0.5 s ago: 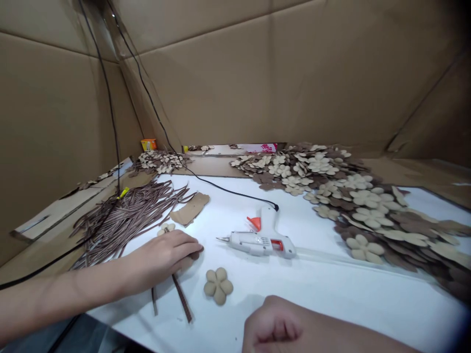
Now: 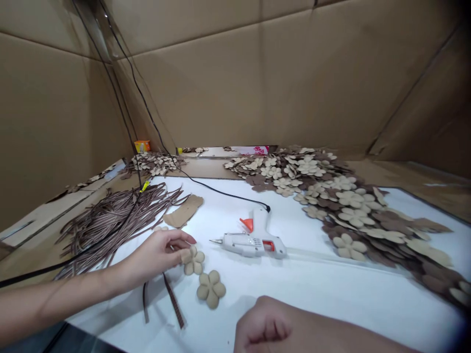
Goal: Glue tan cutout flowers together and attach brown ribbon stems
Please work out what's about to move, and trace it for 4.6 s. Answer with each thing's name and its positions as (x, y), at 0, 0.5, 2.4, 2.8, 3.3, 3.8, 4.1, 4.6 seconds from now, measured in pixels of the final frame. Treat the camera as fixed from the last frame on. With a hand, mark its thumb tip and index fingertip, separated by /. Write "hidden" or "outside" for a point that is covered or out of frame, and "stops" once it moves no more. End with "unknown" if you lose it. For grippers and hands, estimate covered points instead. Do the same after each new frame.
white hot glue gun: (252, 244) (252, 244) (259, 166) (260, 166) (258, 165) (257, 173) (266, 186) (260, 212)
tan cutout flower: (194, 260) (217, 228) stops
left hand: (192, 250)/(196, 245) (187, 325)/(208, 294) (189, 250)/(205, 244) unknown
right hand: (240, 351)/outside (286, 303)/(277, 328) (257, 182)/(251, 192) (261, 179)/(252, 186) (261, 180)/(256, 189) (256, 187)/(258, 203) (258, 197)/(264, 205) (261, 206)/(257, 213)

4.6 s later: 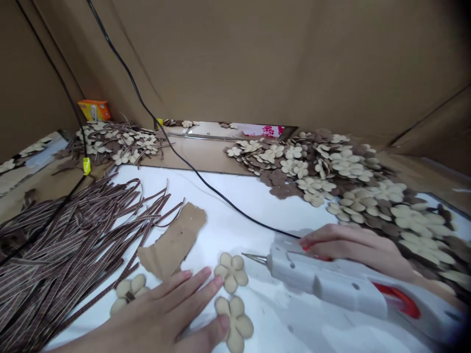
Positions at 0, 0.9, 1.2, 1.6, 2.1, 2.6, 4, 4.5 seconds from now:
white hot glue gun: (339, 284) (317, 313) (317, 312) (319, 316) (314, 318) (312, 315) (311, 312) (311, 310)
tan cutout flower: (233, 323) (233, 323) (233, 323) (233, 323) (230, 312) stops
left hand: (199, 338)/(224, 319) (192, 348)/(224, 320) (190, 348)/(225, 320) outside/(226, 320) outside/(224, 307) outside/(227, 288) (202, 347)/(227, 291) (203, 347)/(227, 291)
right hand: (323, 255)/(305, 258) (329, 283)/(295, 274) (325, 285)/(299, 275) (334, 288)/(301, 276) (336, 287)/(302, 279) (333, 289)/(300, 275) (330, 278)/(305, 278) (328, 275)/(305, 278)

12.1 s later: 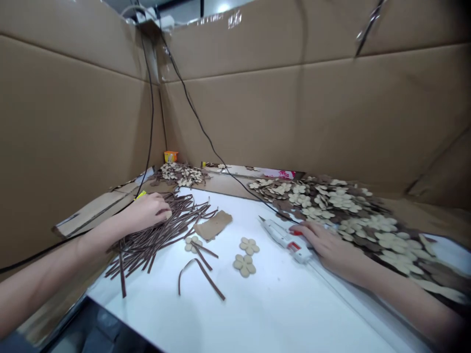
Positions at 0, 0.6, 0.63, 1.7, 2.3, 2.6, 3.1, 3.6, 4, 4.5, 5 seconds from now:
white hot glue gun: (288, 241) (289, 244) (289, 244) (277, 236) stops
brown ribbon strip: hidden (182, 195) (182, 195) (234, 253) (239, 249) (237, 250) (237, 259) (239, 263) (237, 256) stops
right hand: (317, 243)/(293, 233) (326, 247)/(302, 232) (326, 247)/(302, 232) (239, 248)/(243, 246) (238, 238)/(242, 249) (234, 245)/(233, 240) (236, 263)/(237, 257) (236, 264)/(246, 262) (237, 253)/(236, 254) (239, 244)/(244, 258) (235, 244)/(244, 259)

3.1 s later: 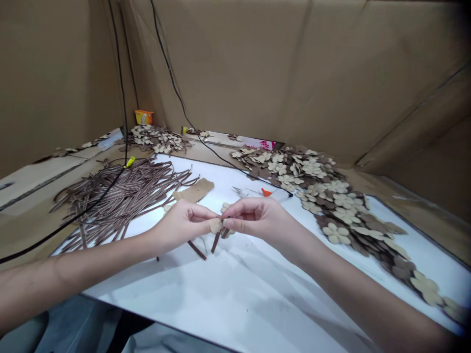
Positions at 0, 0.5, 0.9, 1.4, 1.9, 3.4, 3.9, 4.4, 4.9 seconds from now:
left hand: (228, 228)/(228, 228) (227, 227)/(231, 232) (226, 227)/(226, 232) (225, 220)/(231, 235) (229, 226)/(236, 234) (226, 220)/(230, 235) (229, 227)/(229, 240) (228, 223)/(232, 229) (230, 228)/(228, 233)
right hand: (222, 225)/(221, 220) (222, 227)/(231, 224) (224, 216)/(221, 217) (225, 206)/(228, 220) (221, 207)/(228, 222) (222, 208)/(222, 219) (223, 214)/(223, 220) (223, 212)/(222, 222) (224, 212)/(222, 225)

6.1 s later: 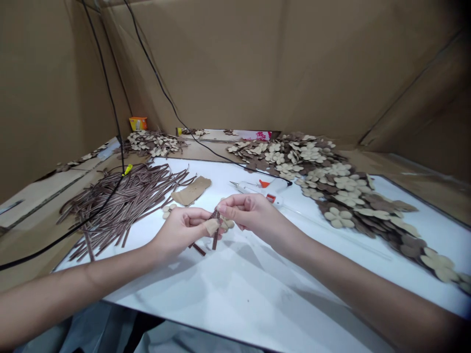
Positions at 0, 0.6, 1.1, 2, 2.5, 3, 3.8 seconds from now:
tan cutout flower: hidden hidden hidden hidden hidden (221, 204) (217, 223)
tan cutout flower: (226, 224) (226, 224) (226, 224) (226, 224) (226, 224) (226, 224) (246, 221)
left hand: (221, 223)/(225, 225) (215, 214)/(222, 227) (216, 217)/(218, 222) (212, 210)/(220, 217) (221, 216)/(219, 220) (214, 208)/(211, 217) (219, 222)/(216, 230)
right hand: (216, 206)/(216, 216) (219, 200)/(220, 211) (217, 204)/(219, 211) (214, 211)/(219, 219) (214, 207)/(215, 220) (221, 198)/(218, 208) (253, 227)/(244, 207)

